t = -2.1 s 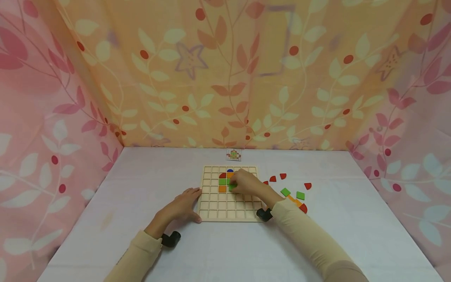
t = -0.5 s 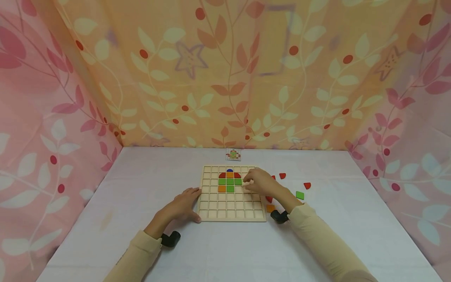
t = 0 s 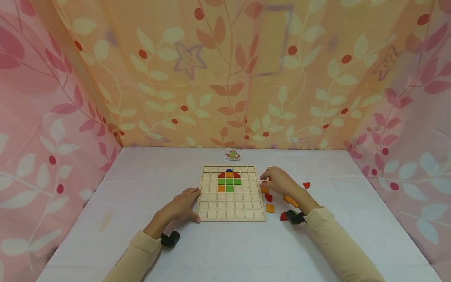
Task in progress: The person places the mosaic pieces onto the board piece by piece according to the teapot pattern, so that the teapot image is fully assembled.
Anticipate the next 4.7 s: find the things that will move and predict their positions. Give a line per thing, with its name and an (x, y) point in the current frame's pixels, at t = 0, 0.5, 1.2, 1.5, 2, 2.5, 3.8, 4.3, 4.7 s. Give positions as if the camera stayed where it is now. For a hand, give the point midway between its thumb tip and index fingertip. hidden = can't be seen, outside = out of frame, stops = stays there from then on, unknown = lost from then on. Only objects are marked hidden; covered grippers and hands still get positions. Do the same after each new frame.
orange square tile: (265, 190) (265, 190) (265, 190) (264, 190) (268, 190) (271, 191) (256, 184) (247, 184) (239, 187)
right hand: (260, 184) (271, 186) (266, 191) (264, 192) (268, 193) (271, 193) (255, 187) (245, 187) (237, 189)

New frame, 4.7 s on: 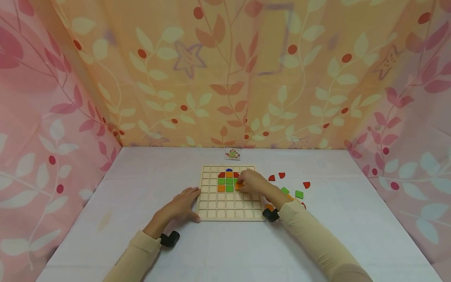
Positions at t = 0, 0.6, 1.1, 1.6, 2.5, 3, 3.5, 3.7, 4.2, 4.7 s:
right hand: (237, 189) (235, 190) (236, 191) (249, 187) (271, 185) (280, 191) stops

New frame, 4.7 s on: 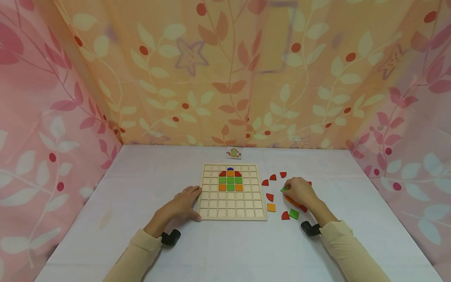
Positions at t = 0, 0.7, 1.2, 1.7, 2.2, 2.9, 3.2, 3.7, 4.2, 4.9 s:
green square tile: (284, 190) (266, 185) (248, 185) (234, 188) (225, 192) (222, 195) stops
right hand: (283, 193) (264, 188) (245, 189) (232, 191) (223, 196) (220, 198) (220, 198) (227, 196) (243, 194) (267, 192)

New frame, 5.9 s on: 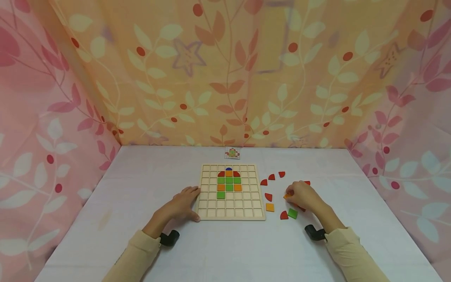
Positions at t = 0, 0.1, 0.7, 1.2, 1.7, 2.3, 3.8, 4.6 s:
orange square tile: (288, 197) (287, 197) (287, 196) (283, 193) (270, 189) (251, 187) (229, 195) (229, 196)
right hand: (286, 200) (286, 200) (287, 200) (281, 195) (269, 191) (247, 190) (227, 197) (232, 195)

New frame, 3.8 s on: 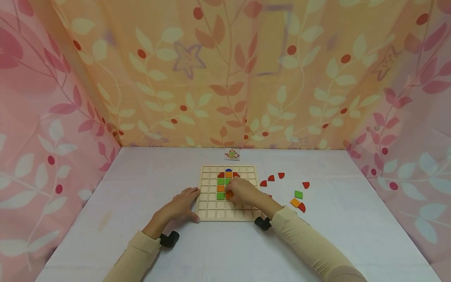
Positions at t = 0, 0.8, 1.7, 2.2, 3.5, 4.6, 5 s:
green square tile: (298, 194) (298, 194) hidden hidden (285, 192) (243, 189) (238, 195)
right hand: (226, 198) (232, 196) (271, 189) (289, 191) (282, 194) (239, 196) (234, 199)

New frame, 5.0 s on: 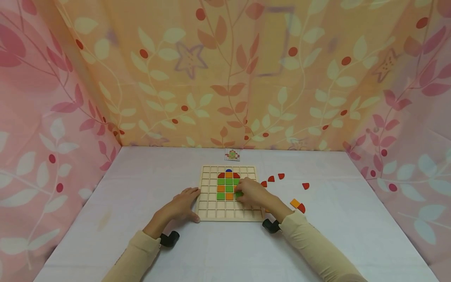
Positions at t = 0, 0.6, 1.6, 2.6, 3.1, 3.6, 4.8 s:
orange square tile: (295, 203) (295, 203) (295, 203) (297, 201) (295, 200) (290, 199) (260, 189)
right hand: (235, 199) (237, 198) (278, 193) (294, 205) (294, 204) (288, 203) (257, 191)

